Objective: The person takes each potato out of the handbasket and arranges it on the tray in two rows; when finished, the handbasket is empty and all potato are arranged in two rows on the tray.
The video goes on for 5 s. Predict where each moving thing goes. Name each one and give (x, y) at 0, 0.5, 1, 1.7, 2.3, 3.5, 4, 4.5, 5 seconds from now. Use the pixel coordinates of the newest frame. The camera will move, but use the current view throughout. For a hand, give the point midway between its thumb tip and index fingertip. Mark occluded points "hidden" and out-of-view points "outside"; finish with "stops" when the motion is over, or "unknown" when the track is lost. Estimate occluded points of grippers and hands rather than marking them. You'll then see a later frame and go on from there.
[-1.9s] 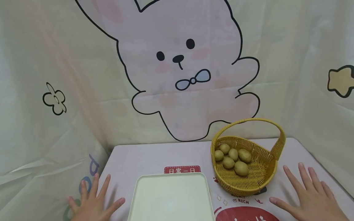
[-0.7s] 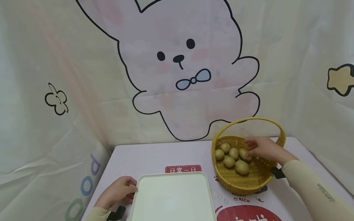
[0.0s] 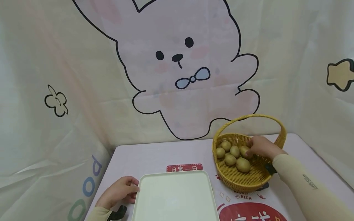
yellow-brown potato: (246, 152) (246, 152) (246, 152) (223, 166) (173, 178) (154, 184) stops
right hand: (250, 151) (252, 154) (252, 155) (225, 168) (175, 180) (155, 186) (155, 184) (156, 183) (188, 182)

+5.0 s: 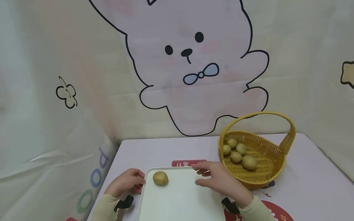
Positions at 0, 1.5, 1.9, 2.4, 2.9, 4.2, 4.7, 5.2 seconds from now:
yellow-brown potato: (249, 163) (249, 162) (249, 163) (249, 162) (227, 167) (181, 179) stops
right hand: (196, 177) (253, 163) (252, 163) (251, 164) (228, 169) (182, 181) stops

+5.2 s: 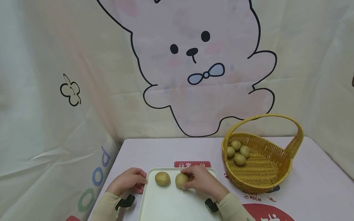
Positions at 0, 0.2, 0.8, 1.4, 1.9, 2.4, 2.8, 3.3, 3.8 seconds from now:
right hand: (183, 183) (183, 182) (184, 182) (190, 179) (226, 169) (246, 148) (250, 148) (250, 150) (250, 152)

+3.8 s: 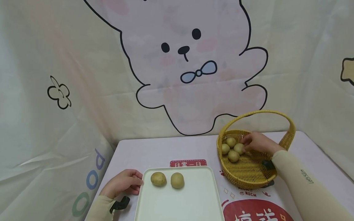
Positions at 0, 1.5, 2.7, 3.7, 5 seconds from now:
yellow-brown potato: (240, 149) (239, 151) (200, 177) (196, 181) (197, 179)
right hand: (245, 149) (244, 151) (203, 178) (200, 181) (210, 173)

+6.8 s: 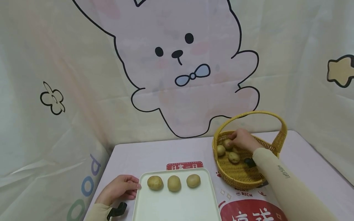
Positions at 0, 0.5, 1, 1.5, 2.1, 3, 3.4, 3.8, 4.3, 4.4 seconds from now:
yellow-brown potato: (228, 144) (228, 143) (228, 143) (231, 145) (227, 158) (151, 204) (149, 210) (154, 211) stops
right hand: (232, 143) (233, 145) (232, 143) (236, 146) (231, 158) (152, 207) (148, 212) (154, 214) stops

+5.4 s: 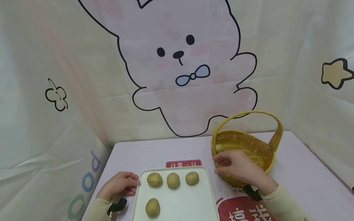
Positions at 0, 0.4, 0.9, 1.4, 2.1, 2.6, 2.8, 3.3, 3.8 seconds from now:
yellow-brown potato: (219, 148) (219, 148) (219, 149) (220, 149) (221, 150) (223, 158) (222, 163) (199, 179) (178, 198)
right hand: (216, 168) (226, 150) (222, 148) (220, 149) (224, 151) (226, 159) (226, 164) (203, 180) (180, 200)

